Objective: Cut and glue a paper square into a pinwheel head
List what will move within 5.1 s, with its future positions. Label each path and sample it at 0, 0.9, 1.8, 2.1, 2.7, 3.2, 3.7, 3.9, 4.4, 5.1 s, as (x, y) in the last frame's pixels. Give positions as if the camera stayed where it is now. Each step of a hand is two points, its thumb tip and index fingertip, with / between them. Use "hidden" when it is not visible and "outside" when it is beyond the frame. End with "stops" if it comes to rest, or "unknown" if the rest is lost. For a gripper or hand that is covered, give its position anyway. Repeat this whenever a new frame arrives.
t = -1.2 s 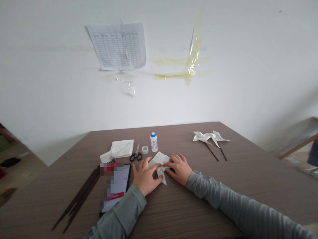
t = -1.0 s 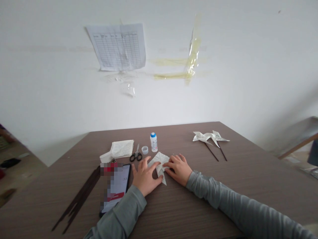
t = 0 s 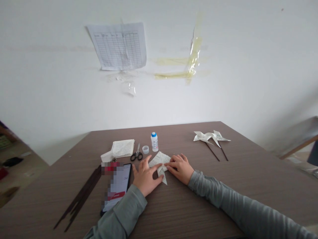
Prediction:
left hand: (159, 176)/(160, 166) (159, 176)/(161, 166) (155, 176)/(158, 164) (152, 175)/(158, 164) (160, 172)/(163, 166) (162, 175)/(163, 169) stops
right hand: (166, 166)/(162, 168) (166, 167)/(161, 168) (170, 162)/(164, 162) (172, 166)/(162, 162) (170, 169)/(164, 165) stops

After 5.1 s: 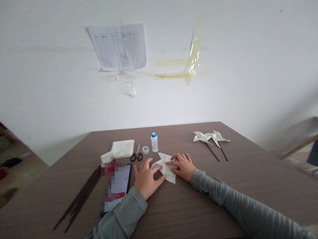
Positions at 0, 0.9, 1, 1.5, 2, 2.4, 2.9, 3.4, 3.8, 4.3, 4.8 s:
white glue bottle with blue top: (154, 142) (154, 142) (154, 142) (154, 142) (154, 142) (158, 142) (172, 143) (176, 143) (172, 149) (168, 154) (167, 155)
left hand: (160, 175)/(161, 169) (158, 174)/(158, 166) (158, 175)/(157, 167) (156, 174)/(155, 166) (157, 174)/(154, 165) (157, 174)/(154, 166) (156, 174)/(154, 166) (157, 174)/(156, 166) stops
right hand: (171, 169)/(164, 164) (171, 167)/(168, 161) (171, 163)/(167, 158) (162, 149)/(152, 147) (160, 149)/(147, 146) (162, 148)/(152, 145) (174, 148)/(166, 146) (176, 147)/(170, 137) (166, 152)/(169, 154) (162, 158)/(168, 158) (161, 160)/(167, 160)

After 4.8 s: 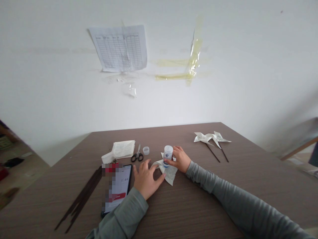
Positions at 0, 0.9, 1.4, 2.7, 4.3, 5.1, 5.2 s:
white folded paper pinwheel head: (166, 168) (167, 168) (167, 167) (168, 167) (164, 167) (160, 167) (160, 167)
white glue bottle with blue top: (168, 155) (167, 155) (173, 150) (175, 145) hidden (155, 143) (155, 142)
left hand: (161, 174)/(159, 167) (160, 176)/(159, 167) (161, 175)/(158, 167) (160, 175)/(158, 167) (156, 176)/(155, 167) (150, 175)/(152, 166) (150, 175)/(152, 166)
right hand: (162, 160)/(168, 160) (161, 160)/(167, 160) (165, 154)/(167, 152) (176, 150)/(169, 149) unknown

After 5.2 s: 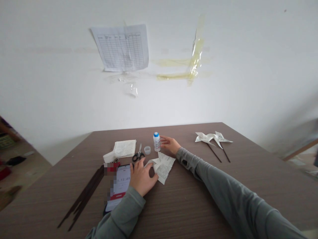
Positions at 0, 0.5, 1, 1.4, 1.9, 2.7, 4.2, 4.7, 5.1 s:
left hand: (152, 174)/(153, 165) (157, 175)/(157, 166) (158, 174)/(159, 166) (158, 174)/(158, 165) (158, 174)/(159, 165) (162, 173)/(160, 166) (163, 175)/(165, 165) stops
right hand: (157, 147)/(157, 139) (170, 163)/(167, 160) (171, 178)/(169, 174) (172, 176)/(167, 171) (172, 170)/(168, 172) (169, 166)/(167, 168) stops

